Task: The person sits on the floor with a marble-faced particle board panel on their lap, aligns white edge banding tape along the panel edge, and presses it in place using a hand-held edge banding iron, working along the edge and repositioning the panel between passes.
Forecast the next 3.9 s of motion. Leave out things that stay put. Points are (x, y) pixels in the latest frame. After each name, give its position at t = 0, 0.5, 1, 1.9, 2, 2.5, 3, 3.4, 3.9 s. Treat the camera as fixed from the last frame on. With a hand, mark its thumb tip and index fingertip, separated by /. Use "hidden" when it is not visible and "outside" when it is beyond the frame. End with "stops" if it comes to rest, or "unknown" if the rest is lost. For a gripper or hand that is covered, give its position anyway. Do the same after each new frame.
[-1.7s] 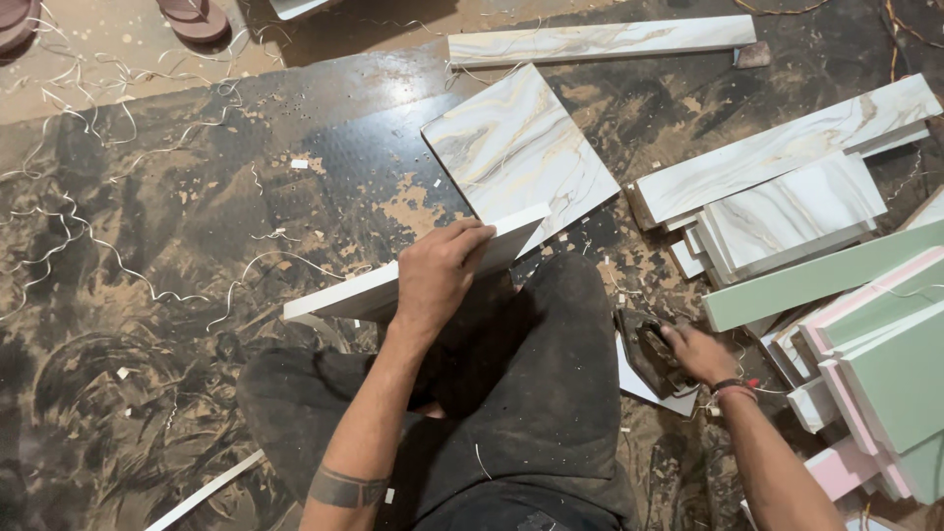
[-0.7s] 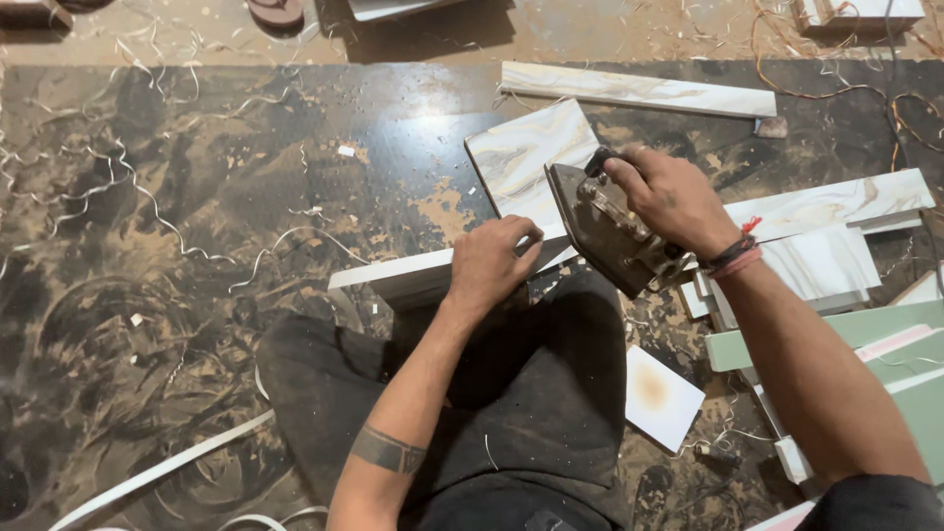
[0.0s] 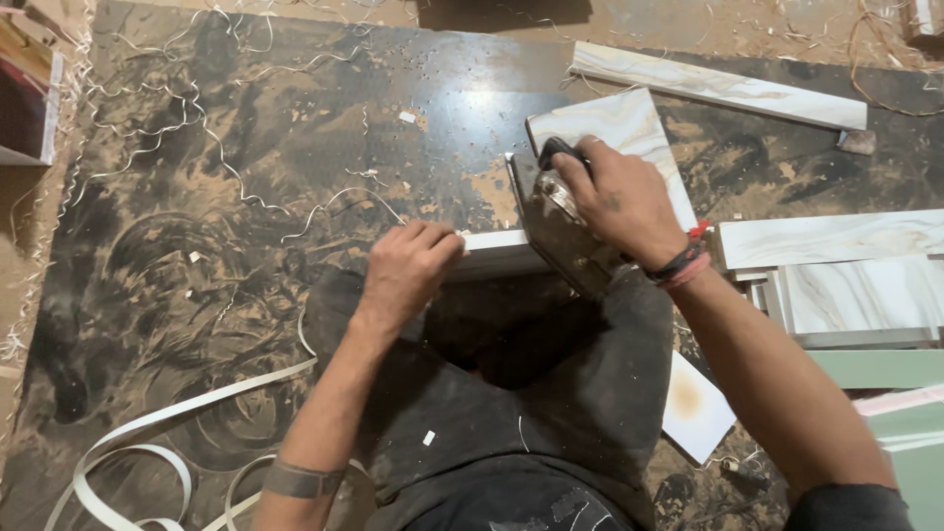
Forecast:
marble-faced particle board panel: (499, 254) (481, 251) (502, 244) (509, 248) (513, 248) (534, 247) (537, 244) stops
metal iron with black handle: (569, 221) (548, 218) (664, 208) (464, 230) (460, 229) (446, 228) stops
white edge banding tape: (494, 239) (470, 234) (499, 227) (417, 240) (422, 238) (431, 239) (427, 240) (427, 236) (423, 232)
left hand: (460, 253)/(452, 246) (433, 247)/(421, 242) (432, 242)/(421, 237) (421, 246)/(414, 212) (412, 236)/(410, 220) (426, 237)/(423, 243) (427, 243)/(420, 233) (428, 247)/(425, 237) (430, 245)/(410, 224)
right hand: (560, 161)/(576, 158) (539, 170)/(548, 151) (668, 156)/(673, 149) (455, 176)/(473, 163) (450, 176)/(469, 164) (442, 174)/(465, 167) (446, 174)/(469, 167) (444, 173)/(466, 160) (442, 176)/(463, 160)

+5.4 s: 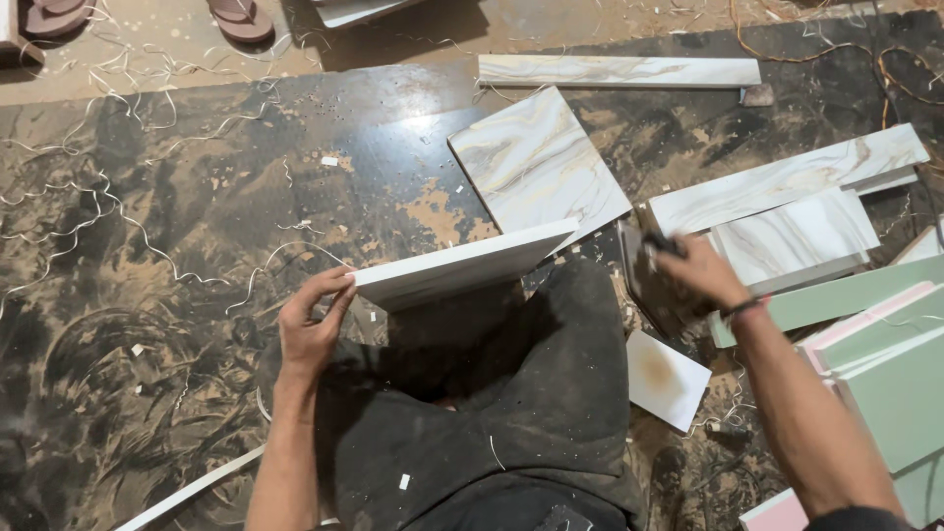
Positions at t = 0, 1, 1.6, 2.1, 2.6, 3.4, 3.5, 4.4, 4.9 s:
metal iron with black handle: (661, 277) (665, 363) stops
left hand: (353, 289)/(348, 276) (352, 289)/(348, 278) (407, 224)/(390, 208) (629, 199)/(586, 190) (396, 224)/(376, 196) (408, 297)/(381, 227) (390, 297)/(367, 234) (403, 287)/(376, 233) (407, 288)/(378, 239)
right hand: (653, 257)/(658, 256) (559, 232)/(560, 215) (537, 252)/(542, 236) (538, 250)/(540, 219) (530, 248)/(539, 233) (532, 256)/(537, 240) (529, 255)/(535, 238) (580, 222)/(568, 224) (580, 235)/(591, 237)

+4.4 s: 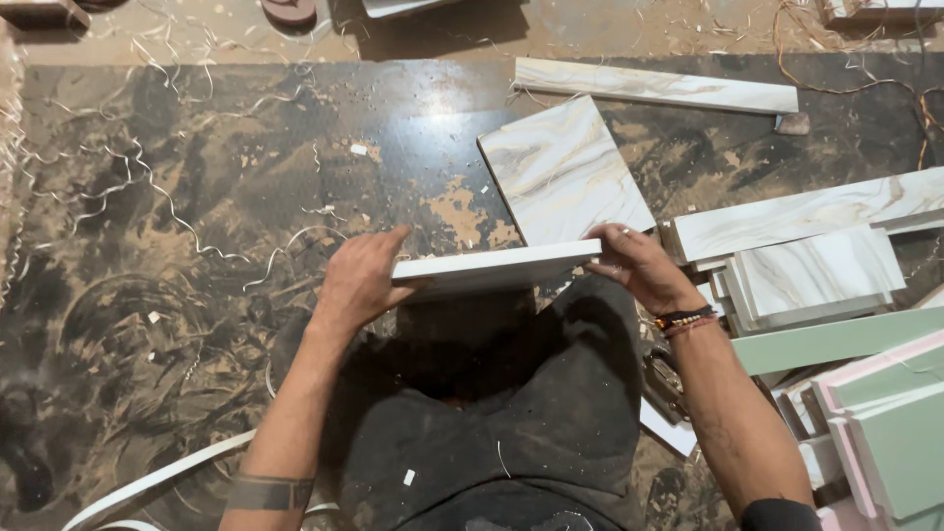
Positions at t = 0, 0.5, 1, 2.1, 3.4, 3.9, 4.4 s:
marble-faced particle board panel: (484, 271) (484, 276) (487, 276) (485, 273) (480, 272) (466, 267) (445, 275)
white edge banding tape: (484, 260) (483, 262) (486, 264) (484, 258) (471, 257) (467, 250) (460, 261)
left hand: (426, 283)/(404, 227) (430, 285)/(406, 234) (431, 287)/(407, 241) (430, 283)/(408, 242) (415, 279)/(406, 268) (385, 274)/(377, 249) (404, 280)/(405, 254)
right hand: (608, 236)/(594, 236) (607, 248)/(618, 252) (596, 245)/(609, 247) (603, 247)/(600, 260) (507, 224)/(517, 217) (532, 261)/(535, 237) (526, 273)/(530, 250)

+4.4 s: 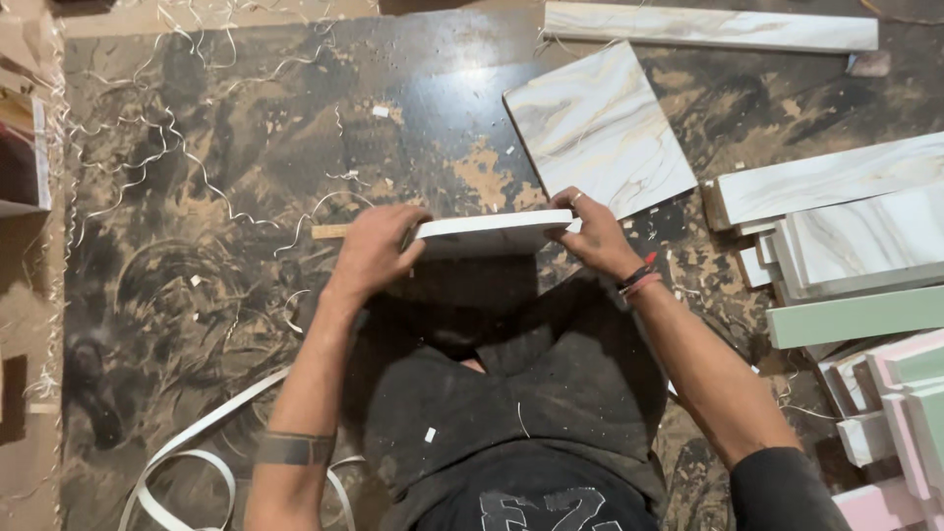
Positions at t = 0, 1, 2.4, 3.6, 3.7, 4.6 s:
marble-faced particle board panel: (465, 237) (521, 229) (508, 226) (498, 233) (489, 233) (513, 232)
metal iron with black handle: (694, 354) (694, 354) (715, 322) (581, 197) (560, 198) (681, 199)
white edge banding tape: (479, 223) (522, 213) (473, 218) (498, 217) (484, 219) (513, 216)
left hand: (422, 243)/(423, 216) (408, 230)/(407, 212) (572, 215)/(563, 205) (466, 229)/(460, 214) (441, 231)/(432, 219) (434, 233)/(422, 221)
right hand: (549, 235)/(554, 211) (642, 209)/(644, 197) (731, 283)/(731, 294) (579, 150)/(595, 149) (554, 153)/(569, 152) (692, 158)/(701, 167)

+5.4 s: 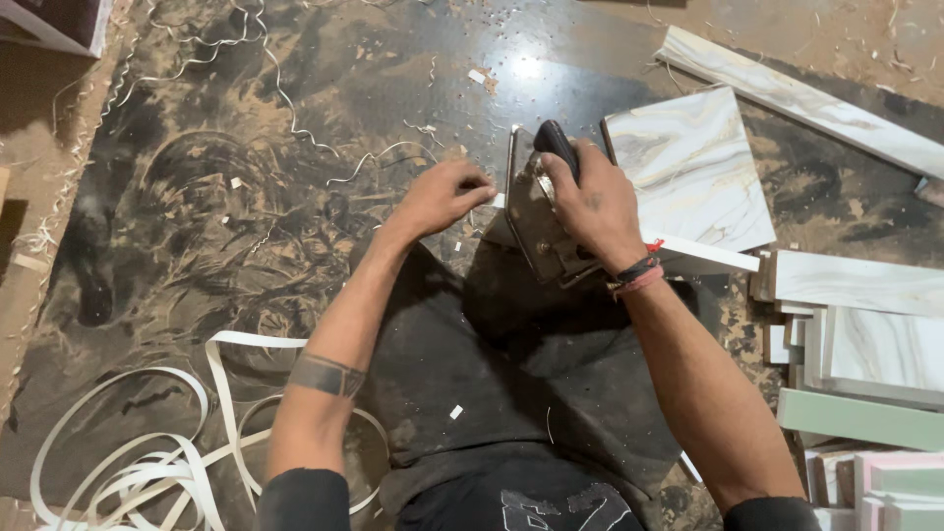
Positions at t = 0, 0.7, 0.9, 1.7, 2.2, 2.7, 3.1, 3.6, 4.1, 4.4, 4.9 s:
metal iron with black handle: (550, 207) (547, 208) (542, 205) (560, 207) (555, 207) (655, 233) (799, 264) (556, 209) (686, 240) (800, 268) (615, 216)
white edge banding tape: (499, 201) (499, 204) (494, 197) (495, 204) (495, 205) (543, 208) (597, 226) (643, 239) (565, 222) (601, 232) (524, 212)
left hand: (492, 194)/(488, 188) (505, 197)/(499, 199) (503, 194)/(493, 185) (497, 208)/(504, 191) (501, 204)/(507, 187) (494, 206)/(496, 190) (494, 210)/(499, 195) stops
right hand: (549, 157)/(564, 160) (551, 159)/(570, 158) (549, 155)/(568, 156) (546, 160)/(560, 157) (545, 156)/(565, 157) (642, 187)/(656, 191) (811, 228)/(809, 241) (532, 163)/(551, 152) (656, 202)/(660, 195) (806, 230)/(809, 246) (587, 177)/(607, 168)

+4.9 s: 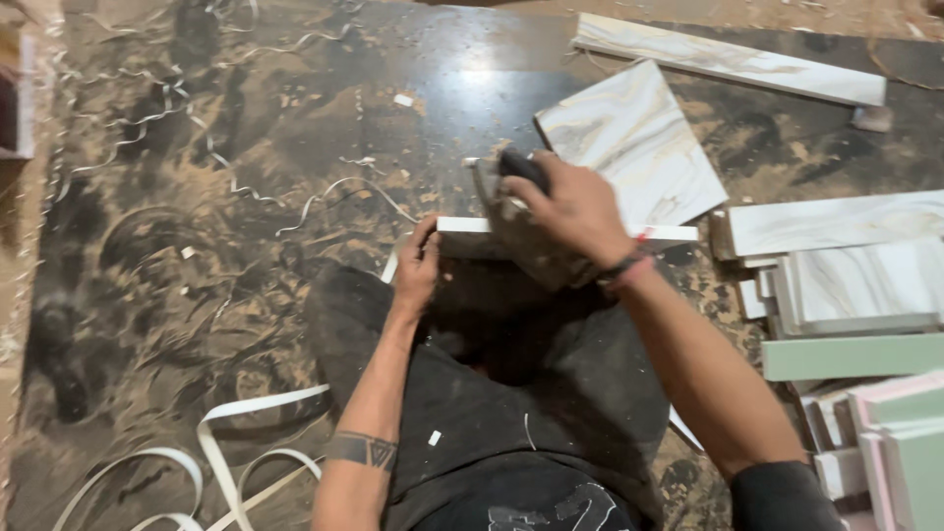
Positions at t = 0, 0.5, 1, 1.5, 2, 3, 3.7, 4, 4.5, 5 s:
marble-faced particle board panel: (563, 240) (565, 238) (547, 247) (541, 246) (543, 240) (559, 239) (562, 239) (556, 229) (542, 222) (580, 223)
metal iron with black handle: (528, 220) (486, 224) (767, 268) (718, 371) (700, 374) stops
white edge banding tape: (469, 224) (609, 231) (551, 234) (544, 237) (537, 229) (544, 231) (561, 227) (494, 209) (543, 204) (583, 208)
left hand: (439, 232)/(443, 215) (438, 230)/(441, 212) (429, 238)/(435, 225) (422, 243)/(429, 230) (437, 242)/(440, 226) (444, 236)/(444, 219) (458, 253)/(448, 215) (437, 231)/(430, 208) (472, 214)/(471, 186) (473, 216)/(469, 198)
right hand: (510, 182)/(532, 168) (467, 193)/(488, 181) (775, 227)/(769, 247) (702, 322)/(708, 325) (597, 202)/(606, 198) (597, 192)/(597, 188) (445, 268)/(447, 202) (523, 222)/(517, 198) (623, 227)/(633, 213) (687, 223)/(710, 190)

